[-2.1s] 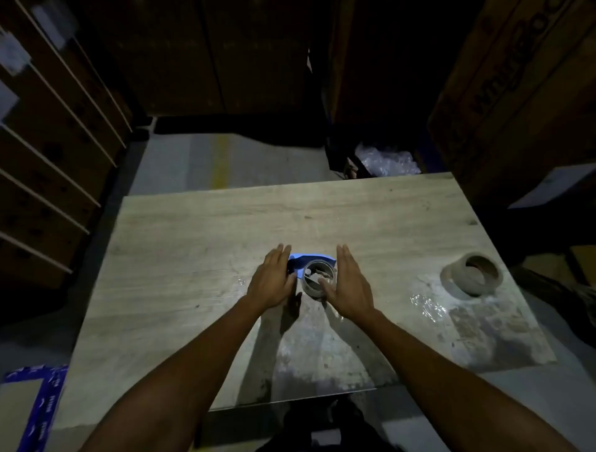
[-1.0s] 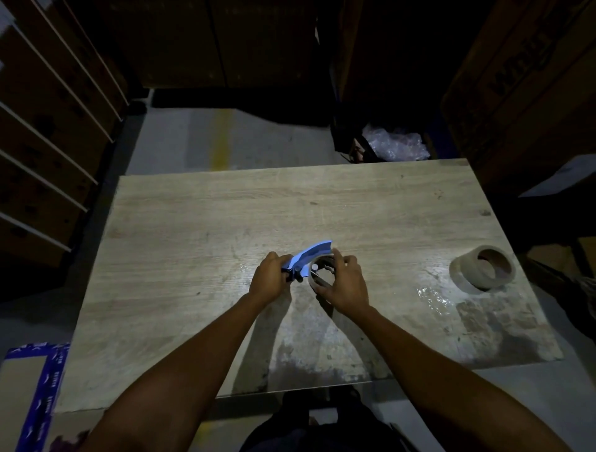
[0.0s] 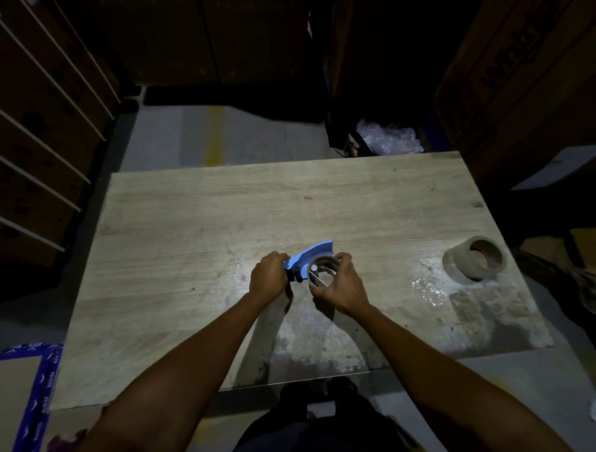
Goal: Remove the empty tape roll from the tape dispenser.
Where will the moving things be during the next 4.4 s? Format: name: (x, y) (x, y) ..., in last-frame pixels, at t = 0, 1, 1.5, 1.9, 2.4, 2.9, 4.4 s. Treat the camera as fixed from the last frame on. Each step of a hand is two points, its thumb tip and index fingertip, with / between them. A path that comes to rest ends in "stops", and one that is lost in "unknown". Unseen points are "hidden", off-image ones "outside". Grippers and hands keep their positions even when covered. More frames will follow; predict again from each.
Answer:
blue tape dispenser: (306, 261) (283, 249) (288, 256) (288, 255) (294, 260) (303, 269) (315, 253)
empty cardboard tape roll: (325, 273) (303, 257) (314, 251) (319, 262) (319, 265) (326, 256) (380, 236)
left hand: (284, 269)/(290, 266) (285, 244)/(296, 246) (287, 247)/(297, 250) (302, 257)/(289, 255) (299, 279)/(283, 266) (299, 266)/(296, 269) (339, 247)/(327, 254)
right hand: (310, 288)/(332, 260) (309, 252)/(314, 248) (320, 244)/(324, 249) (315, 258)/(335, 255) (308, 271)/(334, 254) (334, 252)/(334, 256) (372, 247)/(389, 224)

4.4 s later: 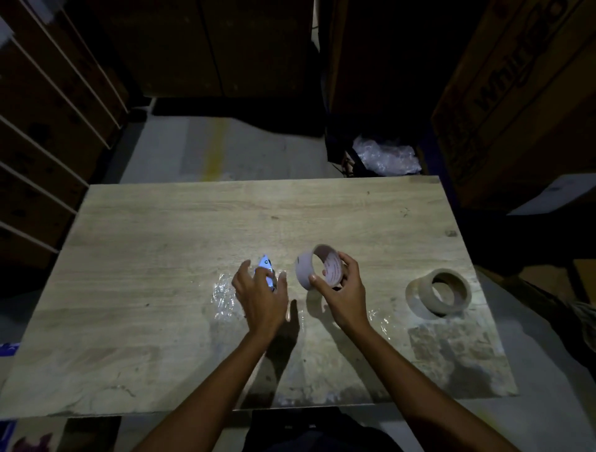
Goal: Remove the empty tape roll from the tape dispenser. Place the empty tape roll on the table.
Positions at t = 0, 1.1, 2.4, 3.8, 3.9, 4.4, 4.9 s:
blue tape dispenser: (267, 277) (260, 288) (260, 288) (260, 288) (260, 288) (260, 288) (262, 281)
empty cardboard tape roll: (319, 267) (365, 241) (407, 238) stops
full roll of clear tape: (444, 292) (444, 292) (444, 292) (442, 288) (438, 288) (356, 292) (304, 296)
left hand: (284, 274)/(273, 280) (361, 240)/(364, 230) (333, 260)/(339, 258) (434, 300)/(429, 282) (424, 299)/(426, 283) (338, 300)/(339, 287) (276, 304)/(277, 296)
right hand: (312, 278)/(335, 254) (359, 267)/(373, 228) (395, 254)/(431, 231) (424, 290)/(465, 275) (421, 289)/(463, 276) (338, 300)/(376, 276) (287, 311)/(323, 277)

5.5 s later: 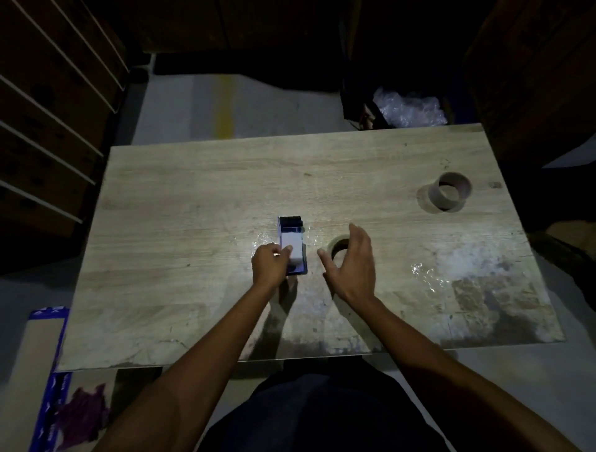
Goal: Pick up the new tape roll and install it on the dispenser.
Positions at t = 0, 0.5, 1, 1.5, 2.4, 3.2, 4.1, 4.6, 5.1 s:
blue tape dispenser: (292, 245) (293, 243) (269, 241) (267, 237) (267, 227) (260, 220) (257, 210) (272, 206) (283, 238)
full roll of clear tape: (343, 253) (343, 253) (343, 253) (343, 253) (296, 237) (268, 236) (254, 235) (266, 234) (292, 258)
left hand: (289, 247)/(286, 260) (276, 263)/(288, 261) (256, 243)/(275, 250) (259, 233)/(275, 235) (267, 230)/(273, 230) (254, 220)/(276, 224) (244, 220)/(269, 218) (261, 220)/(281, 221) (279, 239)/(296, 247)
right hand: (321, 248)/(353, 226) (298, 246)/(307, 244) (289, 228)/(285, 235) (317, 213)/(325, 220) (279, 252)/(321, 204) (252, 253)/(287, 201) (242, 258)/(274, 199) (253, 249)/(282, 213) (291, 256)/(291, 247)

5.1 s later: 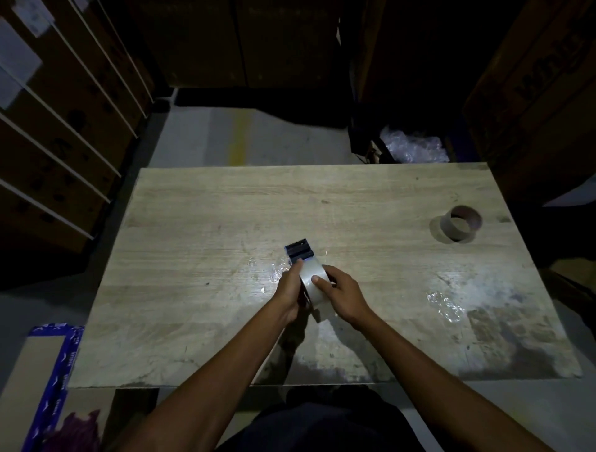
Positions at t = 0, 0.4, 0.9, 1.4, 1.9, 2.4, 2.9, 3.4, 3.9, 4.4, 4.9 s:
blue tape dispenser: (304, 261) (312, 266) (313, 267) (314, 264) (315, 265) (315, 267) (316, 266) (316, 263) (316, 261) (315, 268) (313, 275)
left hand: (301, 261)/(316, 269) (306, 260)/(305, 280) (318, 284)/(315, 274) (319, 282)/(313, 275) (314, 300)/(314, 280) (312, 290)/(311, 283) (315, 286)/(311, 282) (316, 275)/(313, 275) (314, 262)/(313, 265) (311, 262)/(312, 266) (303, 250)/(304, 254)
right hand: (314, 278)/(312, 270) (323, 277)/(324, 276) (333, 269)/(327, 274) (324, 284)/(319, 272) (326, 278)/(323, 269) (327, 289)/(320, 265) (324, 276)/(323, 270) (326, 278)/(325, 273) (319, 258)/(322, 264) (312, 271)/(324, 270) (317, 281)/(323, 266)

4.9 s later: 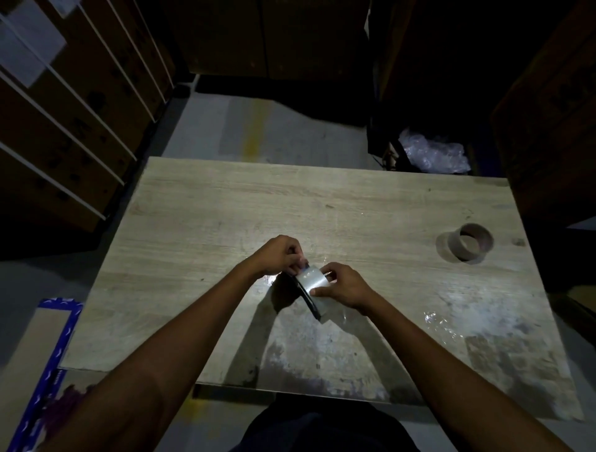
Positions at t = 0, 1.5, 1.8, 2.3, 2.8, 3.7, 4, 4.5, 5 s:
blue tape dispenser: (306, 283) (318, 281) (323, 268) (324, 261) (320, 251) (306, 244) (304, 250) (289, 259) (280, 259)
full roll of clear tape: (315, 281) (324, 300) (325, 292) (321, 289) (315, 278) (299, 266) (298, 270) (284, 277) (279, 279)
left hand: (299, 256)/(299, 261) (307, 267)/(322, 290) (313, 268)/(325, 284) (319, 278)/(316, 296) (312, 261)/(307, 288) (294, 213)/(302, 236) (313, 218)/(323, 233) (294, 240)/(299, 242) (274, 245)/(278, 252)
right hand: (309, 290)/(318, 274) (324, 267)/(329, 270) (325, 256)/(333, 260) (326, 237)/(336, 240) (323, 215)/(330, 220) (318, 215)/(323, 218) (315, 224)/(313, 227) (298, 239)/(294, 230) (301, 244)/(280, 251)

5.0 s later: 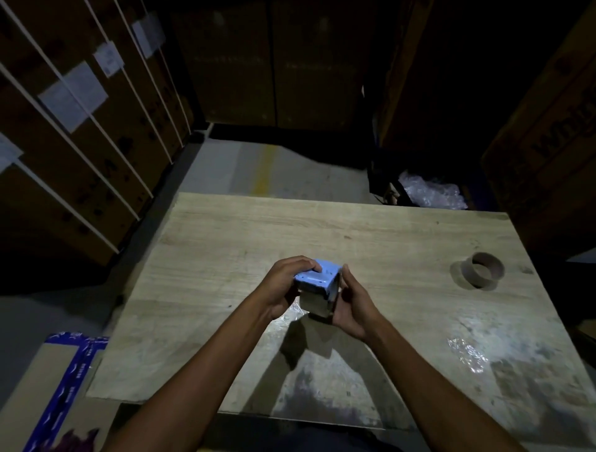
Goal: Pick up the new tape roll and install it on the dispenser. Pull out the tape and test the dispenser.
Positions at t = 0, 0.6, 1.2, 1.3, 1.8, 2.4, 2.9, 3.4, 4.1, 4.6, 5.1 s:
blue tape dispenser: (318, 280) (304, 263) (336, 261) (334, 263) (359, 272) (377, 287) (372, 287) (368, 288) (359, 290) (328, 295) (360, 311)
full roll of clear tape: (317, 298) (321, 278) (358, 275) (362, 273) (381, 275) (397, 289) (389, 289) (383, 288) (368, 287) hidden hidden
left hand: (313, 266)/(319, 271) (301, 255)/(308, 252) (283, 242)/(286, 258) (295, 243)/(295, 261) (338, 290)/(334, 285) (343, 298)/(352, 293) (349, 302)/(352, 302) (349, 305)/(351, 301) (346, 323)/(347, 303) (351, 324)/(353, 304) (355, 329)/(349, 314)
right hand: (336, 266)/(313, 274) (318, 284)/(314, 278) (350, 283)/(356, 263) (353, 284)/(365, 259) (376, 288)/(391, 252) (392, 302)/(404, 273) (387, 299)/(387, 267) (380, 299)/(375, 261) (362, 301)/(358, 263) (320, 294)/(320, 277) (338, 298)/(342, 288)

